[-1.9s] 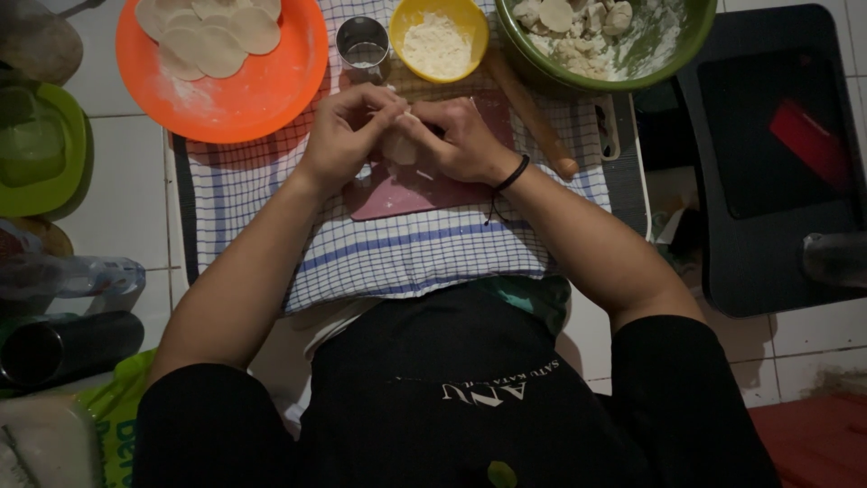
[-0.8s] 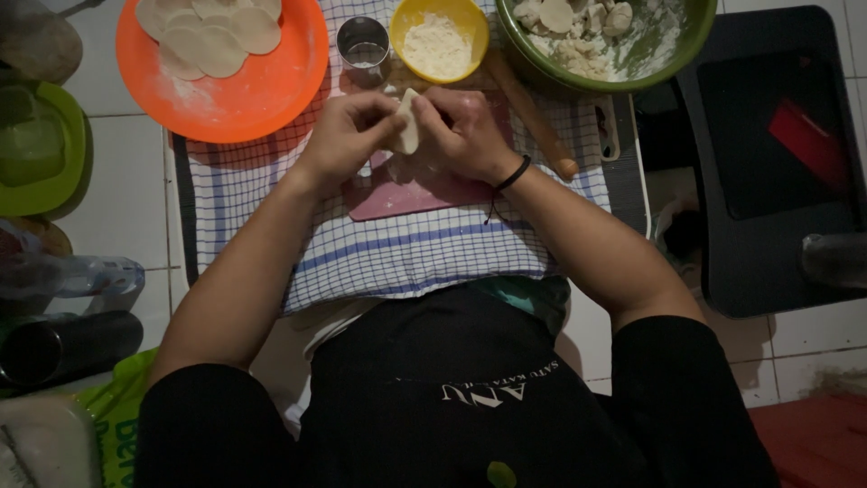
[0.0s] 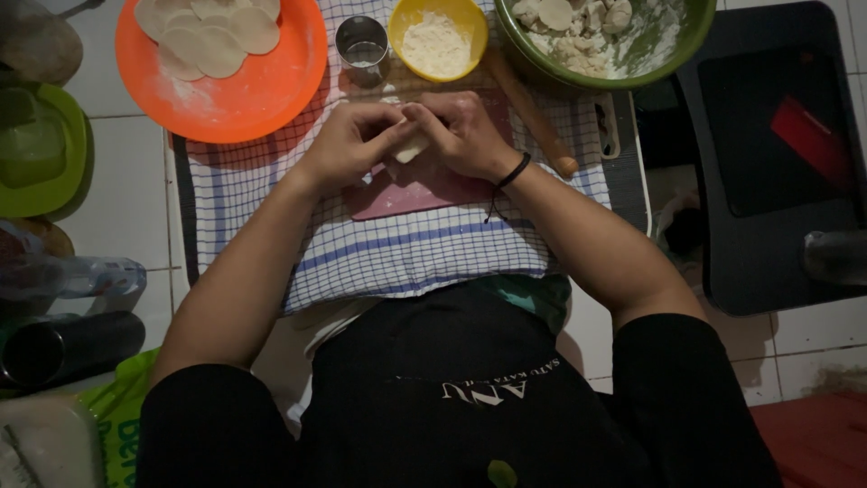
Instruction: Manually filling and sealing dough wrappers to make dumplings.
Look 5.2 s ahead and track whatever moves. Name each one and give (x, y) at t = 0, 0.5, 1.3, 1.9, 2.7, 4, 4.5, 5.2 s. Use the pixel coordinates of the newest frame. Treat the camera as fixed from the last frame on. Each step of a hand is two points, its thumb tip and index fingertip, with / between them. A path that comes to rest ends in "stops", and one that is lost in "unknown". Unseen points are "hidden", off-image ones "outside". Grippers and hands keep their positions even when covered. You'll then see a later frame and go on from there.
pale dough wrapper: (408, 136) (401, 121) (397, 118) (395, 121) (394, 123) (387, 120) (389, 119) (390, 112)
left hand: (411, 131)/(415, 139) (399, 115)/(403, 119) (393, 109)/(395, 115) (394, 113)/(392, 113) (385, 106)/(391, 105) (382, 101)/(389, 105) (386, 95)/(394, 86) (388, 95)/(391, 77)
right hand: (410, 113)/(413, 130) (403, 121)/(400, 129) (398, 137)/(399, 143) (393, 152)/(401, 151) (392, 153)/(394, 148) (399, 142)/(414, 154) (393, 148)/(408, 151) (393, 145)/(415, 151)

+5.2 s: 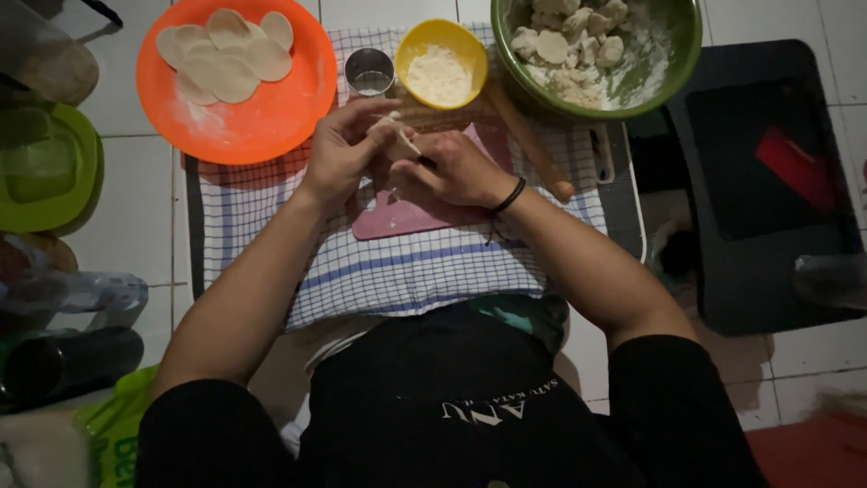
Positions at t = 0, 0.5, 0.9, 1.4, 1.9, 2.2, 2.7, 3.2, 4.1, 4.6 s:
left hand: (394, 123)/(397, 107) (388, 123)/(392, 119) (390, 121)/(394, 116) (401, 136)/(399, 121) (412, 142)/(408, 127) (401, 137)/(399, 133) (413, 146)/(408, 144) (405, 143)/(403, 136) (410, 142)/(409, 141) (405, 137)/(401, 148)

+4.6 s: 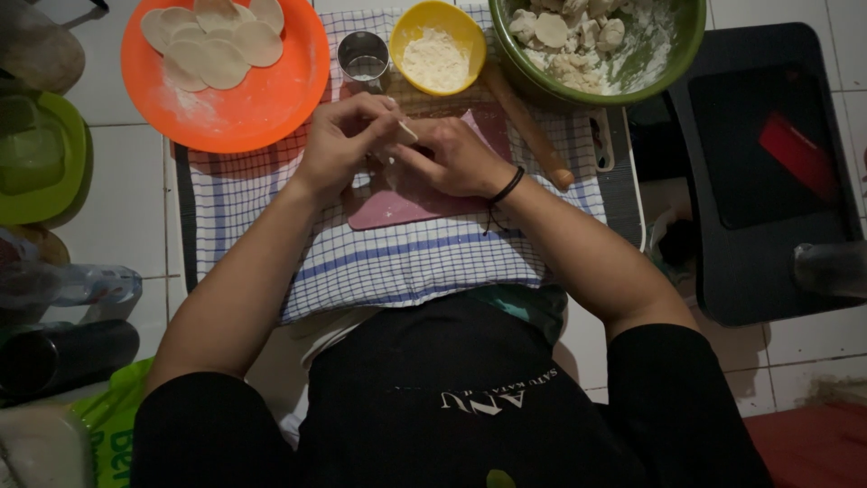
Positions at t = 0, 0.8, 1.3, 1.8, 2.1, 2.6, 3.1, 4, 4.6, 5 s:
pale dough wrapper: (396, 136) (393, 134) (388, 130) (386, 124) (387, 117) (389, 112) (389, 112) (389, 117) (392, 120) (393, 125)
left hand: (400, 120)/(395, 130) (403, 123)/(399, 129) (401, 119)/(392, 134) (392, 110)/(394, 120) (387, 116)/(389, 119) (394, 120)/(391, 120) (396, 122)/(394, 126) (406, 120)/(391, 143) (402, 123)/(389, 158) (398, 117)/(388, 167)
right hand: (392, 154)/(403, 161) (395, 158)/(415, 163) (395, 156)/(411, 161) (392, 155)/(412, 162) (400, 147)/(410, 157) (401, 147)/(404, 154) (403, 149)/(408, 157) (391, 148)/(417, 163) (397, 139)/(423, 160) (396, 143)/(426, 164)

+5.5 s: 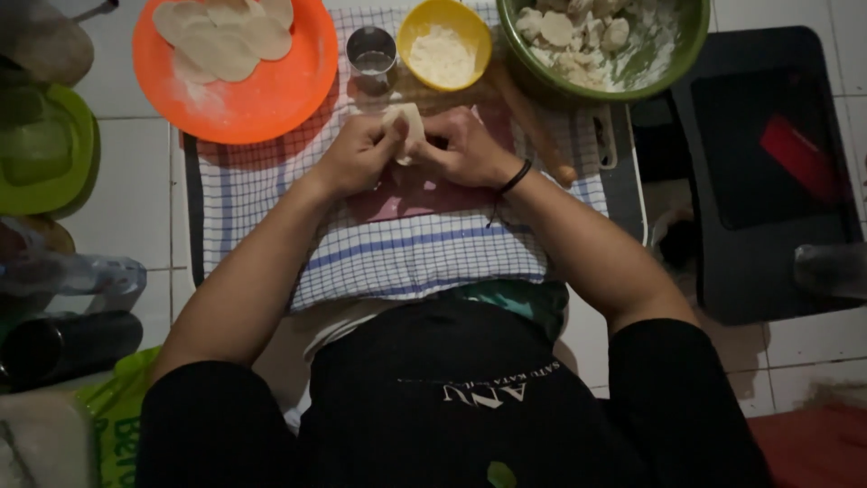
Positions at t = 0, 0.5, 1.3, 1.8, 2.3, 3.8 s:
left hand: (405, 115)/(393, 161) (409, 121)/(401, 151) (413, 125)/(401, 158) (424, 153)/(405, 161) (422, 155)/(404, 171) (402, 107)/(410, 126)
right hand: (404, 145)/(432, 161) (412, 132)/(435, 157) (414, 137)/(438, 158) (418, 130)/(445, 157) stops

